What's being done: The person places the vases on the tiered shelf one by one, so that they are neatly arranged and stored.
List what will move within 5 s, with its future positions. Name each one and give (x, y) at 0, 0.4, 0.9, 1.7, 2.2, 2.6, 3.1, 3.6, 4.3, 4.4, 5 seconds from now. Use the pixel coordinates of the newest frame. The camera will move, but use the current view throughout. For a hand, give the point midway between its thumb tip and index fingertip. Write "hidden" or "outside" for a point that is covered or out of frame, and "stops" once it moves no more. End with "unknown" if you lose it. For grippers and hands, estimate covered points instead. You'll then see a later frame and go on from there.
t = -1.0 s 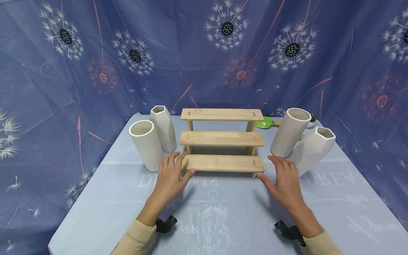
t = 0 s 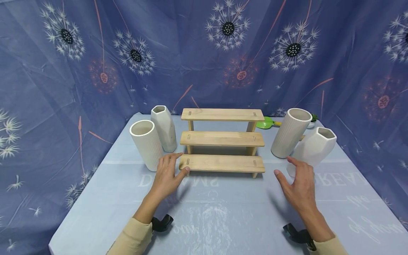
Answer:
right hand: (285, 166) (293, 167) (303, 168) (317, 167) (318, 165) (315, 162) (314, 161) (312, 161) (309, 161) stops

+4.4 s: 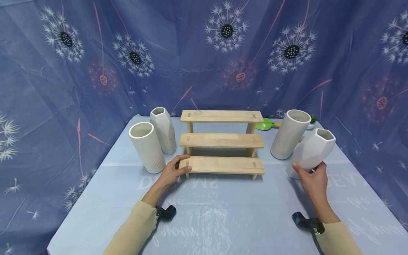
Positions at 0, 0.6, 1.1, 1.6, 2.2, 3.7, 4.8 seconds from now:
white faceted vase: (311, 153) (310, 153) (303, 149) (296, 142) (287, 129) (267, 116) (251, 135)
right hand: (309, 162) (307, 163) (301, 159) (292, 152) (284, 138) (264, 126) (249, 144)

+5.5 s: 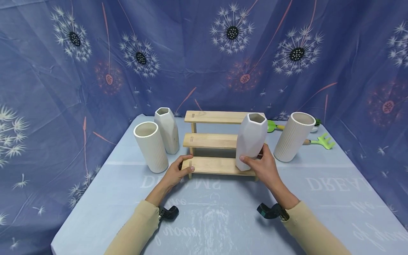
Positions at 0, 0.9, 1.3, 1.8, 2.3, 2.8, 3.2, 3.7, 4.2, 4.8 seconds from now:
left hand: (193, 163) (193, 163) (193, 163) (192, 163) (193, 163) (193, 163) (193, 163) (193, 163) (192, 163) (182, 166)
right hand: (250, 149) (248, 151) (253, 153) (260, 157) (262, 161) (262, 164) stops

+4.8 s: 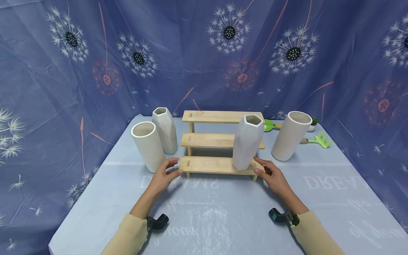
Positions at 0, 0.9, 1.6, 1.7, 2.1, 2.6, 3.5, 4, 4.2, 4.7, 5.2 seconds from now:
white ribbed cylindrical vase: (149, 147) (149, 147) (149, 147) (149, 147) (149, 147) (149, 147) (149, 147) (148, 146) (148, 147) (152, 144) (163, 143)
left hand: (180, 166) (156, 168) (142, 162) (142, 160) (144, 156) (147, 152) (150, 150) (149, 150) (150, 150) (154, 149) (165, 148)

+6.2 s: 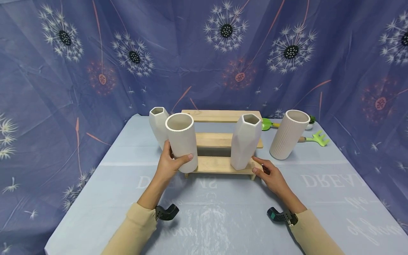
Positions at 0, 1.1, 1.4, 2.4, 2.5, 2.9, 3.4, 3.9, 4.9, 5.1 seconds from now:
white ribbed cylindrical vase: (182, 142) (195, 141) (197, 142) stops
left hand: (184, 147) (196, 145) (199, 145) (201, 147) (200, 147) (195, 147) (177, 151) (157, 145) (155, 134) (156, 133)

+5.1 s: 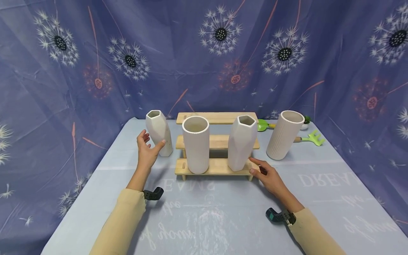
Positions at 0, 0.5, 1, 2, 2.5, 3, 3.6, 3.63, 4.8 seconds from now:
white faceted vase: (159, 132) (159, 133) (159, 133) (159, 133) (159, 133) (159, 135) (155, 134) (154, 134) (150, 125)
left hand: (153, 135) (155, 133) (156, 131) (159, 132) (158, 133) (159, 134) (154, 134) (154, 134) (150, 125)

